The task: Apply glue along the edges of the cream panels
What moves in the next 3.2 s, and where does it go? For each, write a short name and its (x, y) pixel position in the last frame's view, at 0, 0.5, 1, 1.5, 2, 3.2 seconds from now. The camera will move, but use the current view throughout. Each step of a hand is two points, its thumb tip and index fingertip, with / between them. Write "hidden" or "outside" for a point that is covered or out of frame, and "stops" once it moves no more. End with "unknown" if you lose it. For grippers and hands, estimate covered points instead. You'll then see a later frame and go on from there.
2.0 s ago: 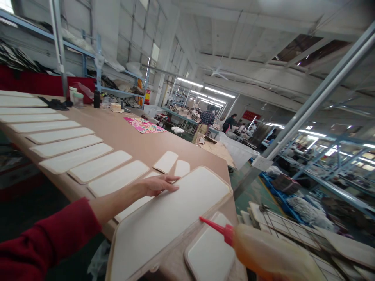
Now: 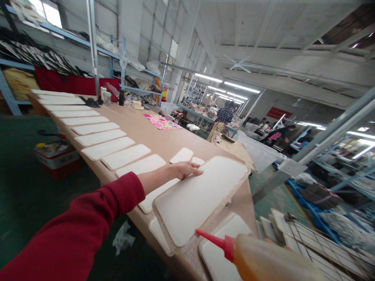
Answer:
glue bottle with red nozzle: hidden hidden (300, 246) (275, 220) (294, 213) (239, 232)
long cream panel: (199, 197) (200, 194) (195, 196) (201, 203) (203, 204) (193, 201)
left hand: (205, 174)/(205, 169) (204, 171)/(204, 169) (202, 170)/(197, 162) (205, 180)/(206, 167) (213, 183)/(210, 169) (199, 181)/(200, 167)

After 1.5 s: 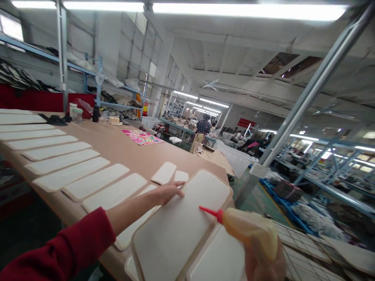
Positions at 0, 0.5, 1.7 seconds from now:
glue bottle with red nozzle: (247, 229) (260, 218) (219, 250)
right hand: (250, 235)/(264, 226) (265, 223)/(278, 219) (232, 245)/(237, 233)

